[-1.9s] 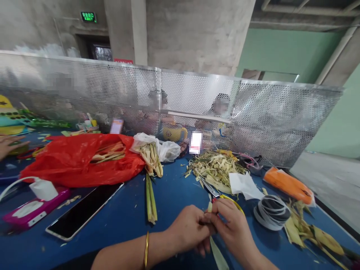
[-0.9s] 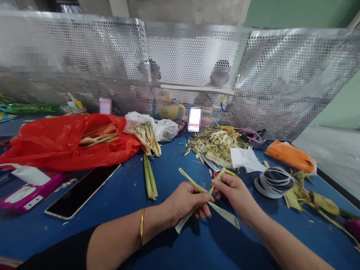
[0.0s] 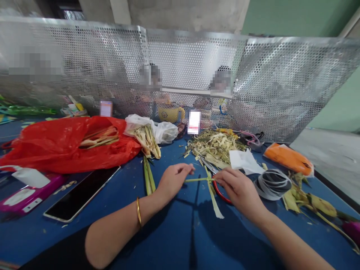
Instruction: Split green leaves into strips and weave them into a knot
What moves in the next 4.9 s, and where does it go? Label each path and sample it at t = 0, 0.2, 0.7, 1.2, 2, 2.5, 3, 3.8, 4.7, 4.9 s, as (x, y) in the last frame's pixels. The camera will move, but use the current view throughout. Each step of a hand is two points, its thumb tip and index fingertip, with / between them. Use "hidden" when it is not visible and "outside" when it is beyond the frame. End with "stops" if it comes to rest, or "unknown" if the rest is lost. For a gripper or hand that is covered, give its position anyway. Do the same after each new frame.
woven green leaf strips: (209, 180) (206, 186) (204, 192) (203, 198) (200, 192) (202, 186) (202, 185) (197, 182) (204, 189) (204, 189)
left hand: (192, 165)/(193, 170) (206, 177)/(206, 195) (209, 186)/(209, 192) (208, 198)/(207, 205) (205, 185)/(204, 199) (206, 186)/(210, 189) (208, 191)/(213, 188) (201, 183)/(202, 183) (210, 196)/(209, 195) (209, 196)/(209, 192)
right hand: (220, 178)/(214, 182) (218, 183)/(211, 186) (212, 188)/(209, 192) (210, 188)/(207, 194) (207, 196)/(203, 201) (208, 192)/(203, 193) (206, 194)/(202, 199) (204, 194)/(197, 189) (210, 186)/(213, 195) (206, 186)/(211, 196)

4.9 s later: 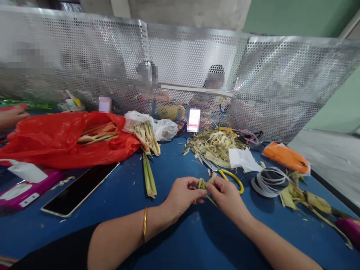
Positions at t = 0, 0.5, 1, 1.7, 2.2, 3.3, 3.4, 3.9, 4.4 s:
left hand: (209, 192)/(208, 189) (203, 182)/(204, 182) (205, 186)/(207, 184) (202, 189)/(207, 187) (204, 187)/(206, 186) (205, 188)/(206, 187) stops
right hand: (206, 182)/(210, 192) (209, 183)/(203, 183) (209, 184)/(219, 195) (206, 189)/(210, 198) (206, 183)/(213, 193) (211, 180)/(208, 184) stops

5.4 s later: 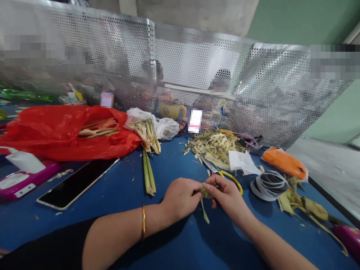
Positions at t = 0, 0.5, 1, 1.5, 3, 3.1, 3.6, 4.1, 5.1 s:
woven green leaf strips: (204, 193) (212, 212) (211, 204) (207, 198) (199, 186) (199, 186) (203, 186) (201, 183) (201, 182)
left hand: (202, 193)/(205, 201) (210, 216)/(209, 222) (218, 213)/(209, 216) (216, 202)/(210, 211) (212, 191)/(200, 197) (211, 192)/(199, 198) (211, 190)/(207, 191) (207, 185)/(205, 182) (209, 184)/(206, 188)
right hand: (203, 184)/(206, 189) (205, 187)/(211, 194) (215, 175)/(215, 184) (216, 173)/(213, 181) (197, 208)/(191, 208) (195, 210)/(192, 209) (196, 210)/(200, 213) (204, 192)/(206, 185) (207, 180)/(208, 194)

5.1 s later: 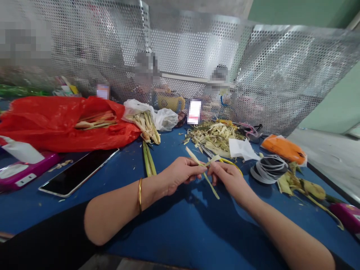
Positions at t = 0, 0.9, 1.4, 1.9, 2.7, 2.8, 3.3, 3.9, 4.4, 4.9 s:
woven green leaf strips: (202, 167) (205, 178) (210, 191) (200, 169) (203, 164) stops
left hand: (211, 167)/(207, 172) (218, 189)/(214, 198) (220, 199)/(220, 207) (206, 155)/(212, 174) (207, 161)/(210, 167) (209, 165)/(211, 165) (210, 170)/(209, 168) (206, 166)/(206, 163) (207, 165)/(205, 166) (206, 162)/(203, 168)
right hand: (208, 164)/(209, 178) (205, 172)/(203, 173) (207, 172)/(211, 182) (222, 153)/(222, 154) (217, 168)/(212, 162) (205, 185)/(198, 179) (199, 185)/(202, 190) (210, 170)/(208, 166) (213, 168)/(213, 176) (211, 169)/(215, 178)

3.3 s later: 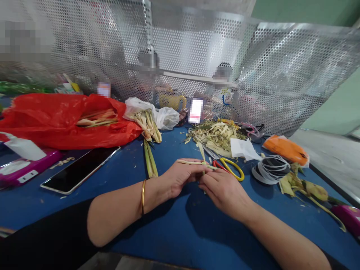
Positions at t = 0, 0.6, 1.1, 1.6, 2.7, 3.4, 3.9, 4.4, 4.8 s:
woven green leaf strips: (205, 165) (203, 163) (204, 165) (204, 165) (205, 180) (210, 184) (205, 168) (206, 165) (206, 169)
left hand: (211, 170)/(210, 167) (208, 166)/(207, 162) (208, 164)/(206, 166) (207, 161)/(204, 167) (211, 180)/(203, 192) (216, 179)/(210, 193) (212, 168)/(207, 175) (197, 154)/(195, 150) (207, 166)/(200, 180)
right hand: (200, 185)/(203, 189) (212, 169)/(209, 166) (215, 168)/(215, 176) (213, 169)/(216, 178) (206, 172)/(205, 174) (215, 164)/(215, 168) (208, 169)/(213, 180) (217, 164)/(216, 171) (214, 166)/(212, 171)

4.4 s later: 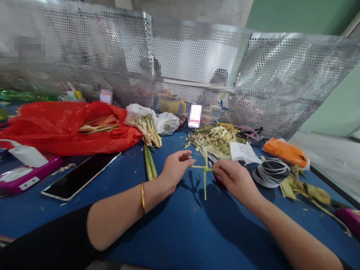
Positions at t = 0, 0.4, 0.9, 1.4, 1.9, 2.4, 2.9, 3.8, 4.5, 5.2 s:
woven green leaf strips: (205, 169) (205, 173) (203, 176) (203, 175) (203, 178) (200, 174) (207, 178) (205, 171) stops
left hand: (197, 158)/(195, 154) (206, 170)/(200, 184) (210, 171)/(210, 180) (211, 172)/(208, 179) (211, 175)/(210, 183) (210, 172)/(207, 178) (213, 173)/(209, 184) (210, 172)/(211, 178) (213, 175)/(213, 175) (213, 174)/(212, 172)
right hand: (216, 168)/(215, 175) (214, 170)/(212, 175) (212, 171)/(210, 177) (213, 170)/(213, 175) (213, 169)/(214, 176) (215, 168)/(214, 174) (219, 162)/(215, 166) (213, 173)/(210, 178) (203, 186)/(197, 188) (207, 169)/(212, 177)

